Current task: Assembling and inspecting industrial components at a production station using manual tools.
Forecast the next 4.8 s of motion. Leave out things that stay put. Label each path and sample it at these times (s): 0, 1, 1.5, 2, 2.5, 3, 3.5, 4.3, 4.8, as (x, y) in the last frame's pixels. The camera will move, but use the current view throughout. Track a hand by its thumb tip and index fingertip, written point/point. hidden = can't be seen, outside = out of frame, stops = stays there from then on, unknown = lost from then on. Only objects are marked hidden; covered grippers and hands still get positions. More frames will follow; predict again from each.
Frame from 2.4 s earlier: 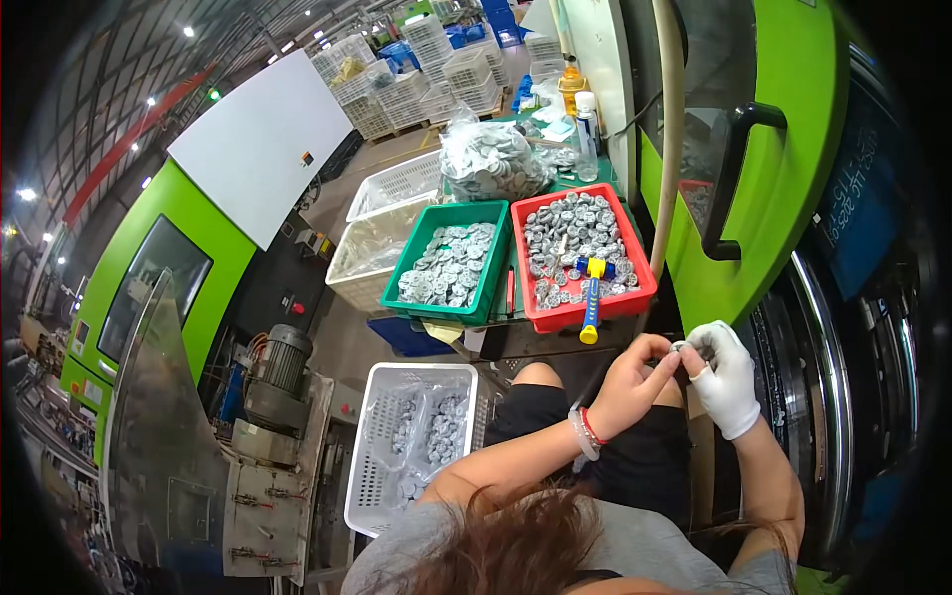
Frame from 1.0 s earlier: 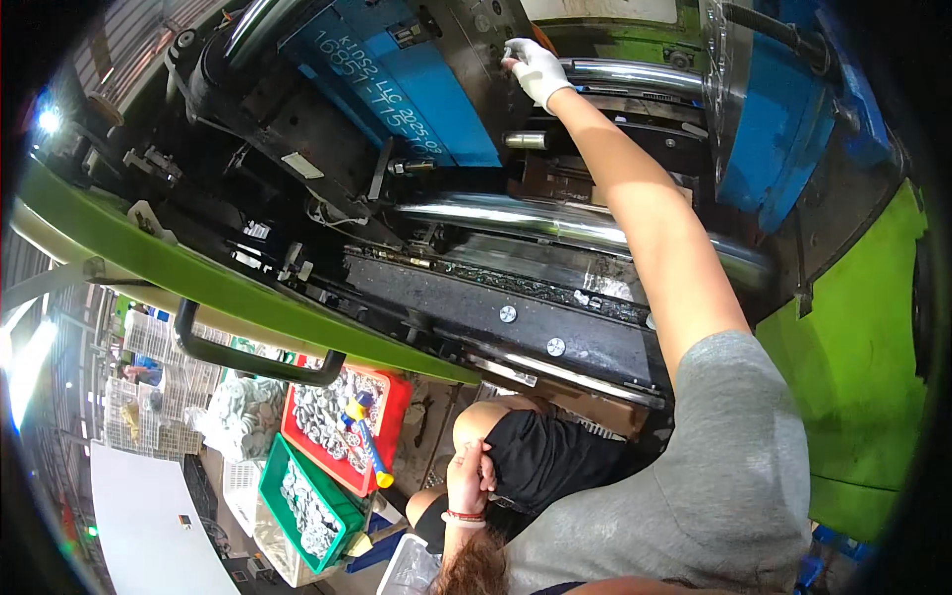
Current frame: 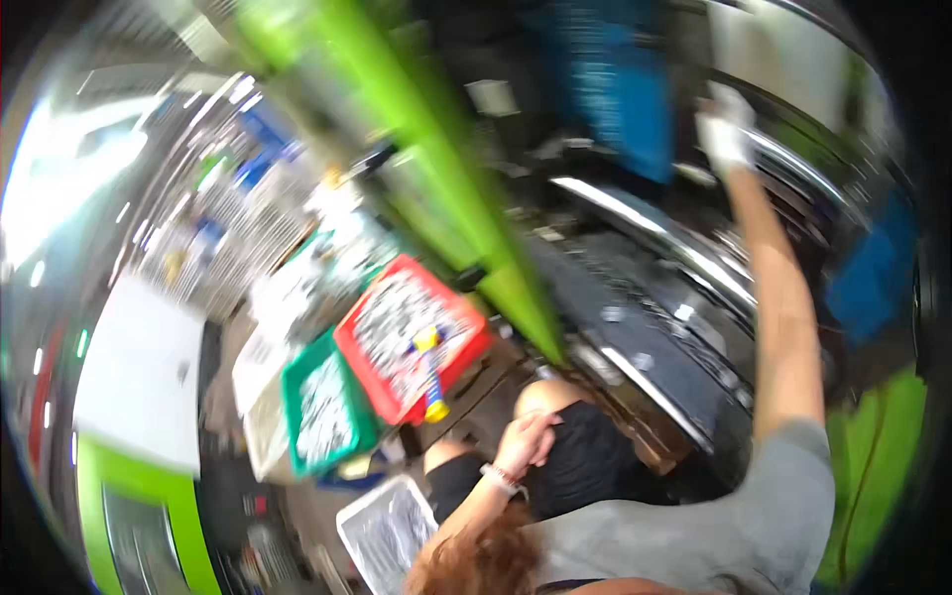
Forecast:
small grey metal disc: hidden (522, 385) (678, 178) (727, 85) (723, 82) (715, 76) hidden hidden hidden
left hand: (546, 414)/(558, 424) (502, 375)/(529, 375) (489, 239)/(429, 214) (422, 235)/(436, 250) (410, 241)/(410, 235) (417, 238)/(418, 237) (502, 240)/(469, 220) (456, 361)/(447, 361) (441, 373)/(435, 373)
right hand: (709, 105)/(713, 88) (530, 396)/(514, 371) (731, 103)/(731, 83) (724, 90)/(729, 78) (721, 86)/(725, 75) (715, 82)/(719, 71) (725, 74)/(725, 68) (574, 281)/(555, 264) (574, 293)/(557, 286)

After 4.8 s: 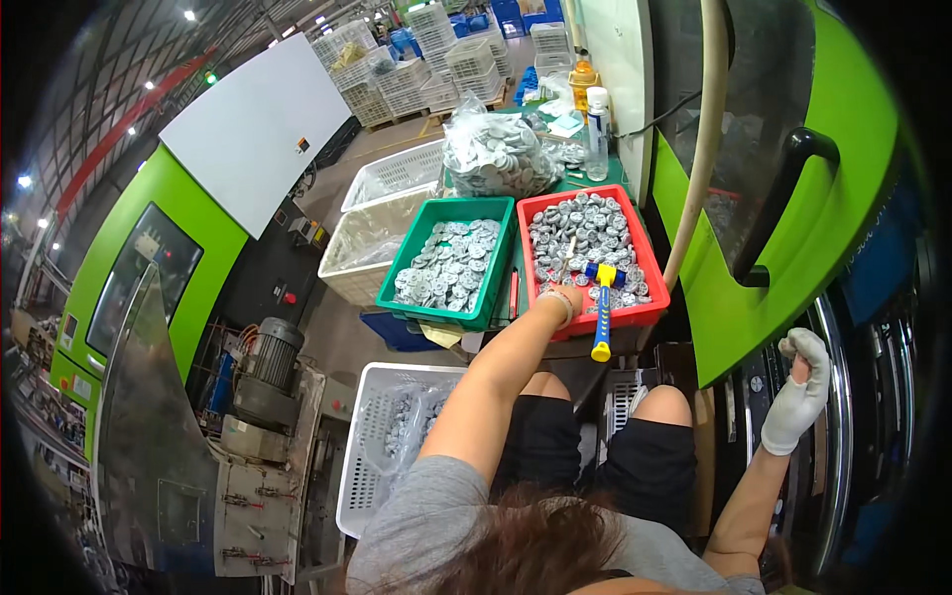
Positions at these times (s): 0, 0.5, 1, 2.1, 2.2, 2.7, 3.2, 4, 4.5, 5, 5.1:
small grey metal disc: hidden hidden hidden hidden hidden (706, 353) (743, 386) hidden hidden hidden hidden
left hand: (577, 313)/(570, 308) (595, 310)/(589, 305) (592, 305)/(584, 302) (587, 273)/(571, 273) (586, 271)/(570, 270) (701, 355)/(705, 346) (730, 369)/(731, 396) (758, 241)/(743, 205) (719, 216)/(709, 203) (714, 217)/(702, 197) (713, 217)/(703, 198)
right hand: (798, 355)/(795, 340) (807, 357)/(804, 346) (805, 367)/(801, 357) (757, 370)/(752, 365) (755, 373)/(749, 366) (710, 375)/(720, 355) (744, 389)/(751, 371) unknown

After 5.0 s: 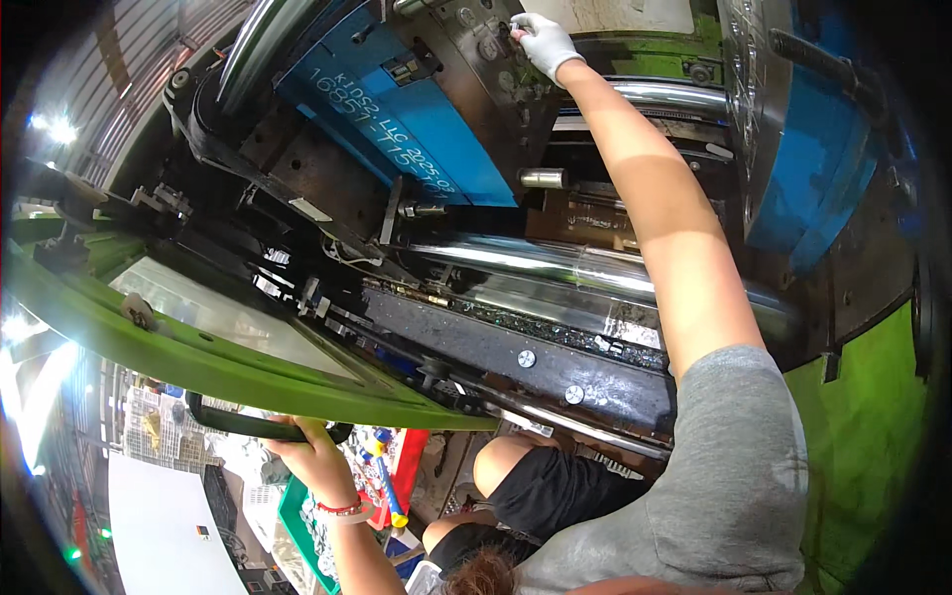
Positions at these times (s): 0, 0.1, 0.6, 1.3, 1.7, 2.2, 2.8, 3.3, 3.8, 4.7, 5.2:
small grey metal disc: hidden hidden hidden (334, 494) (338, 461) (351, 460) (510, 18) outside outside hidden hidden
left hand: (296, 415)/(281, 414) (295, 416)/(281, 414) (296, 415)/(287, 417) (290, 471)/(278, 460) (283, 482)/(278, 454) (339, 464)/(354, 441) (258, 398)/(272, 399) (258, 404)/(270, 405) (261, 403)/(273, 406) (265, 394)/(271, 396) (331, 547)/(334, 544)
right hand: (512, 29)/(513, 17) (512, 31)/(512, 19) (502, 32)/(505, 18) (388, 341)/(374, 330) (349, 467)/(354, 454) (363, 484)/(338, 441) (509, 23)/(514, 10) (495, 6)/outside (488, 2)/outside (504, 13)/outside (501, 212)/(491, 187)

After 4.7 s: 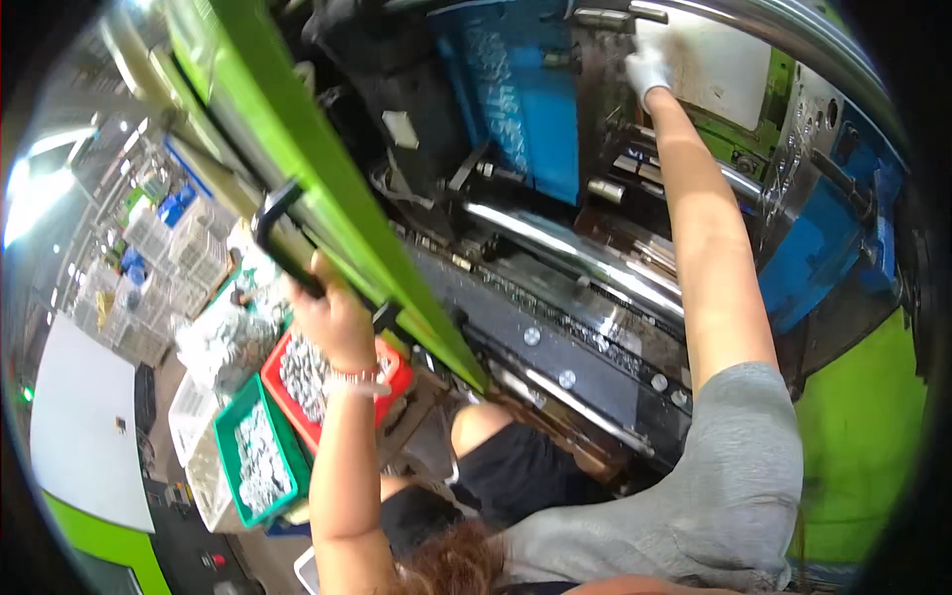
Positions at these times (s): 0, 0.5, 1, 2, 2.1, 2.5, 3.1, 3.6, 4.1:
flat metal disc with holes: hidden hidden hidden (260, 455) (289, 437) (386, 452) (472, 309) (622, 135) (621, 134)
left hand: (319, 258)/(320, 265) (270, 466)/(273, 464) (279, 473)/(266, 468) (265, 453)/(267, 462) (288, 441)/(299, 452) (373, 460)/(392, 464) (426, 425)/(450, 425) (459, 466)/(474, 461) (462, 465)/(474, 458)
right hand: (631, 54)/(635, 38) (595, 194)/(590, 174) (543, 272)/(527, 256) (528, 322)/(515, 305) (478, 361)/(474, 340) (390, 449)/(399, 443) (472, 332)/(465, 298) (618, 142)/(626, 125) (615, 141)/(622, 124)

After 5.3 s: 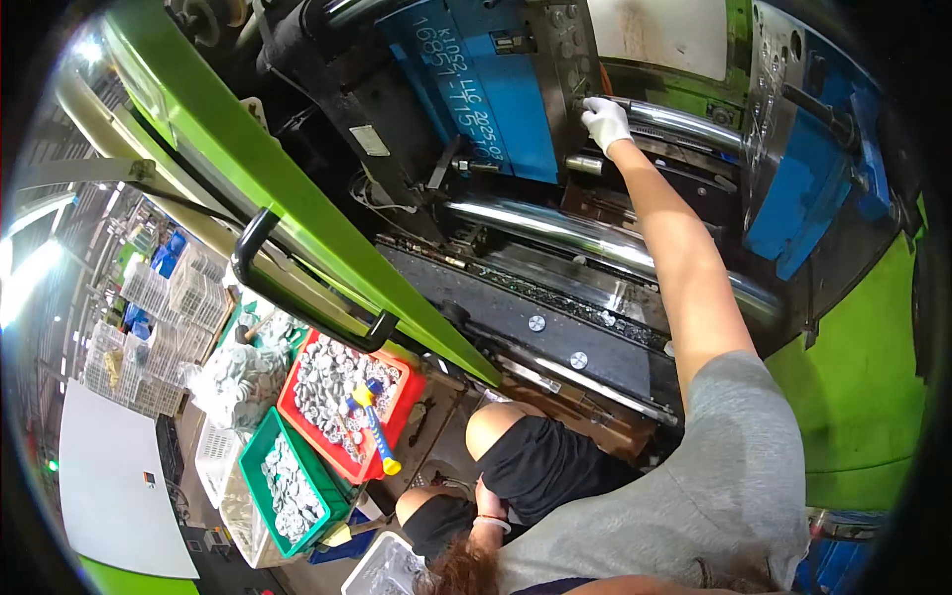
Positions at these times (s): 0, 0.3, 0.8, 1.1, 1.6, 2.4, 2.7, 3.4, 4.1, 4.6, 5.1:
flat metal disc with holes: hidden hidden (421, 468) (425, 471) (433, 435) (604, 99) (591, 93) (587, 94) (589, 92) hidden hidden
left hand: (492, 467)/(499, 460) (493, 468)/(500, 460) (354, 462)/(398, 395) (349, 461)/(419, 394) (421, 441)/(446, 453) (325, 300)/(323, 303) (313, 310)/(326, 314) (305, 318)/(309, 314) (295, 330)/(292, 316) (346, 310)/(328, 306) (386, 483)/(394, 481)
right hand: (585, 113)/(584, 104) (583, 112)/(583, 102) (466, 349)/(448, 322) (442, 461)/(428, 441) (458, 463)/(430, 418) (599, 104)/(609, 90) (591, 97)/(598, 83) (587, 98)/(591, 87) (592, 96)/(591, 88) (597, 111)/(597, 96) (417, 310)/(452, 249)

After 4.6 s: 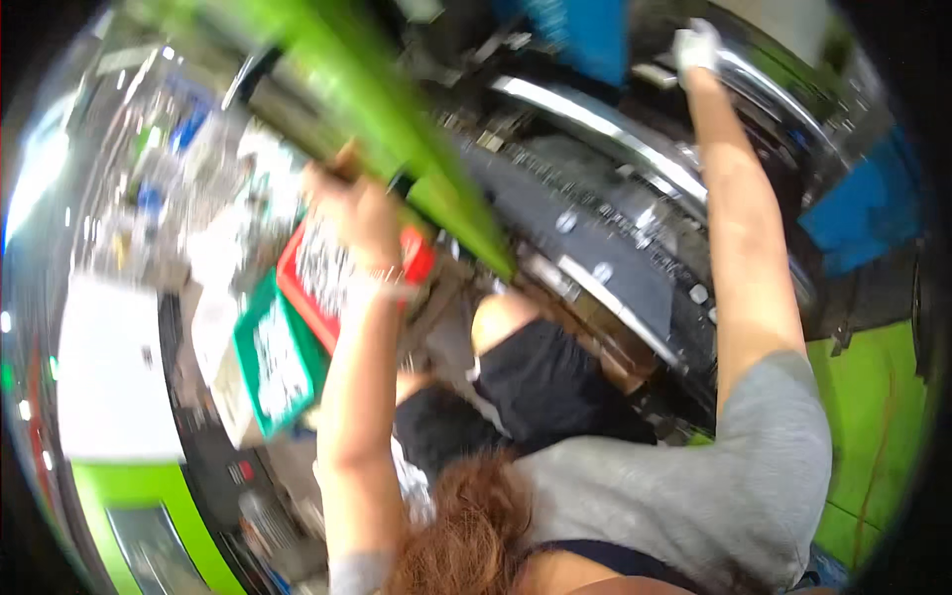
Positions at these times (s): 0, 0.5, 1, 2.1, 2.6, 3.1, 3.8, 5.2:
blue and yellow mallet: (372, 291) (372, 291) (366, 307) (708, 31) outside outside (705, 62) (652, 63)
left hand: (349, 177)/(329, 171) (368, 373)/(377, 371) (372, 337)/(381, 340) (271, 106)/(277, 114) (264, 112)/(278, 116) (261, 112)/(277, 124) stops
right hand: (665, 33)/(668, 20) (430, 182)/(484, 119) (419, 181)/(441, 118) (719, 70)/(669, 57) (658, 17)/(623, 31) (649, 15)/(613, 31) (706, 77)/(658, 67) (664, 87)/(627, 93)

